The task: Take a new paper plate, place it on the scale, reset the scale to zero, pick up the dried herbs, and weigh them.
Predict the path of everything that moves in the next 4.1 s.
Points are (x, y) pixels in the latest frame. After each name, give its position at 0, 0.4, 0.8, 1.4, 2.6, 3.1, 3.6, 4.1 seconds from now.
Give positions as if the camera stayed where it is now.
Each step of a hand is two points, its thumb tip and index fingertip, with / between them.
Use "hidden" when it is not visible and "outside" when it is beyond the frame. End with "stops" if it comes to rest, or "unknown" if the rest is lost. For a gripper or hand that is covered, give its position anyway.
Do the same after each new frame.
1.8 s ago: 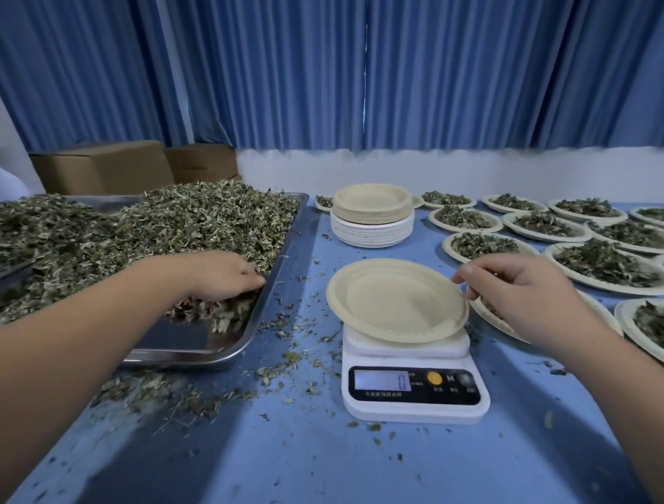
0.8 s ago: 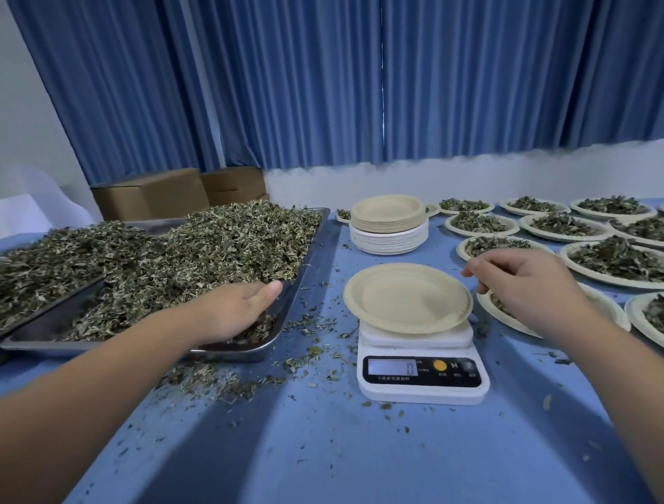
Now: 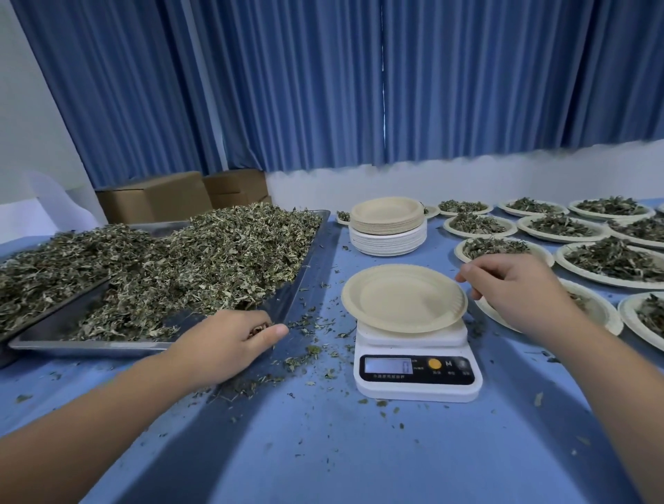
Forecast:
portion of dried herbs: (256, 330) (261, 286) (382, 236) (403, 299) stops
left hand: (283, 325)/(264, 344) (285, 281)/(276, 298) (403, 220)/(390, 246) (350, 260)/(345, 268) (283, 297)/(274, 303) (294, 315)/(285, 336) (301, 307)/(264, 337) (279, 261)/(267, 290)

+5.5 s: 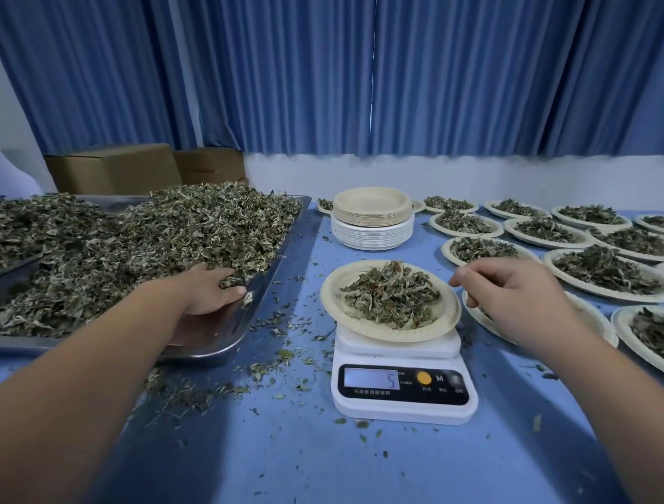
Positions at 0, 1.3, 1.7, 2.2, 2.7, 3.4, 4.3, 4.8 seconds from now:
pinch of dried herbs: hidden hidden hidden hidden hidden hidden (386, 245) (254, 228)
left hand: (244, 288)/(228, 271) (232, 259)/(239, 271) (260, 218)/(272, 233) (387, 238)/(375, 258) (347, 220)/(360, 238) (327, 252)/(331, 256) (393, 250)/(411, 244) (262, 230)/(274, 221)
right hand: (456, 268)/(447, 280) (464, 269)/(454, 285) (469, 268)/(458, 285) (466, 264)/(456, 277) (464, 267)/(459, 283) (467, 276)/(460, 279) stops

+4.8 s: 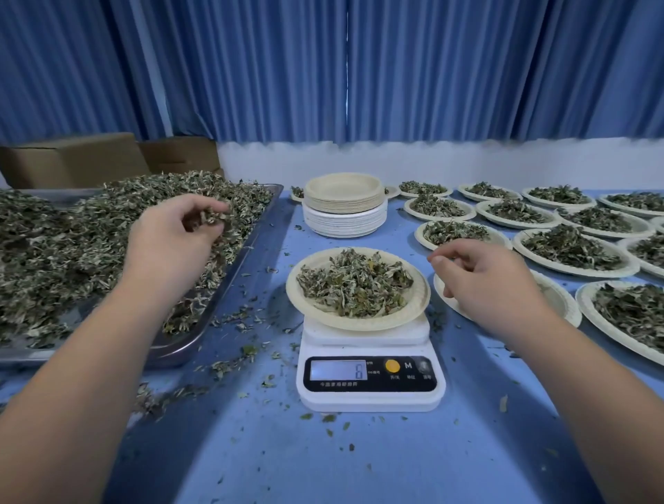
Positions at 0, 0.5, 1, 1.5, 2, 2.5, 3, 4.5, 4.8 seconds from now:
pinch of dried herbs: (211, 217) (198, 275) (197, 269) (322, 226) hidden hidden hidden hidden hidden
left hand: (220, 220)/(232, 209) (195, 276)/(207, 265) (193, 263)/(206, 256) (321, 225)/(328, 207) (246, 246)/(257, 237) (185, 311)/(210, 289) (185, 301)/(217, 293) (338, 253)/(364, 218) (233, 272)/(247, 252)

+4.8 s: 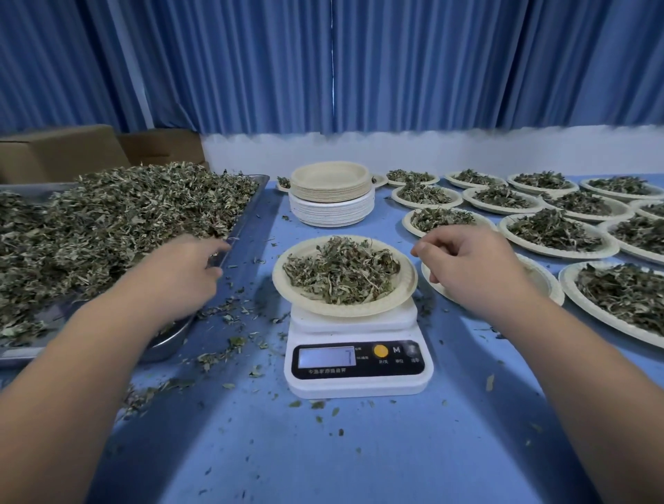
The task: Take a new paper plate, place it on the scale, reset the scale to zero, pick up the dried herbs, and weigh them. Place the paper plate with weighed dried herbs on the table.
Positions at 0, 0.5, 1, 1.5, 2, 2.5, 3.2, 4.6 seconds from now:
beige paper plate: (344, 275) (344, 275) (346, 275) (391, 273) outside hidden hidden hidden
portion of dried herbs: (341, 271) (341, 271) (342, 271) (390, 268) outside hidden hidden hidden
left hand: (218, 263)/(232, 242) (266, 228)/(271, 235) (283, 255)/(289, 278) (333, 259)/(340, 267) outside unknown
right hand: (420, 243)/(413, 259) (424, 248)/(416, 258) (419, 262)/(411, 279) (486, 281)/(475, 274) outside unknown

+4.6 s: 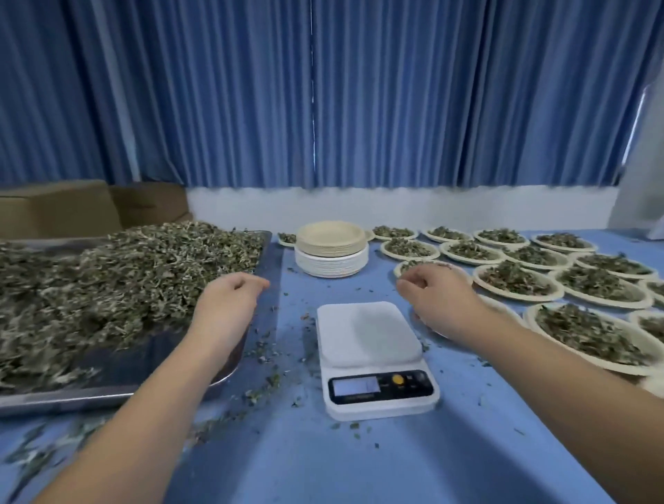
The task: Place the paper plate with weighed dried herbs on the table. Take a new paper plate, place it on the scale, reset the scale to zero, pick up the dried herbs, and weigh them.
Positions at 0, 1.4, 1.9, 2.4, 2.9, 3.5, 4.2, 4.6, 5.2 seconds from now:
beige paper plate: (332, 233) (318, 234) (317, 222) (353, 284) (363, 323) (370, 324) stops
portion of dried herbs: hidden hidden hidden hidden hidden hidden (217, 330) (214, 364) (221, 354)
left hand: (256, 281)/(270, 285) (258, 295)/(246, 322) (257, 298)/(245, 323) (206, 270)/(227, 298) (162, 270)/(197, 294) (221, 297)/(212, 283) (249, 291)/(234, 293) (255, 314)/(244, 320) (260, 340)/(247, 333)
right hand: (398, 280)/(399, 291) (333, 239)/(330, 254) (333, 231)/(337, 236) (379, 304)/(364, 302) (385, 332)/(367, 329) (398, 287)/(393, 305) (418, 287)/(430, 315) (417, 376)/(445, 395) (417, 380)/(443, 399)

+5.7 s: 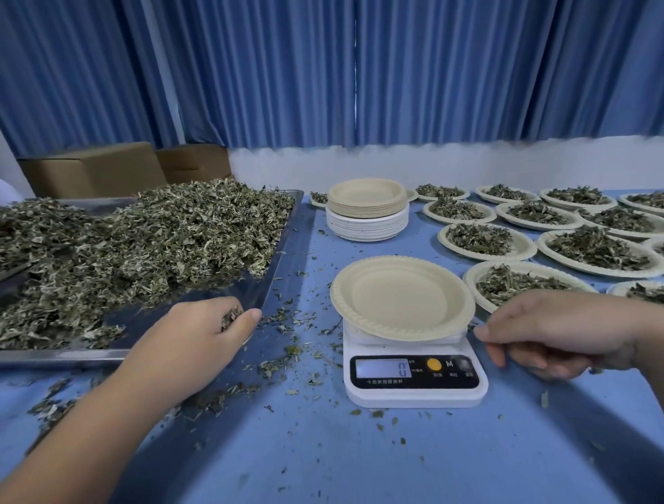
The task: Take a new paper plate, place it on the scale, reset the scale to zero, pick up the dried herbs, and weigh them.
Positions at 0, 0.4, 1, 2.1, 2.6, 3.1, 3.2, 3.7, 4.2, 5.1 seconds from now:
portion of dried herbs: (230, 317) (222, 286) (411, 266) (392, 296) stops
left hand: (258, 303)/(231, 332) (243, 271)/(228, 275) (453, 266)/(438, 261) (264, 249)/(262, 257) (273, 251)/(259, 254) (288, 279)/(259, 303) (283, 282)/(248, 316) (296, 315)/(257, 321) (285, 308)/(238, 331) (245, 203)/(246, 241)
right hand: (476, 345)/(501, 372) (480, 311)/(493, 336) (486, 287)/(479, 308) (482, 267)/(483, 293) (481, 269)/(481, 295) (481, 270)/(481, 295) (480, 271)/(480, 296) (479, 274)/(479, 301) (478, 277)/(476, 302) (480, 270)/(483, 297)

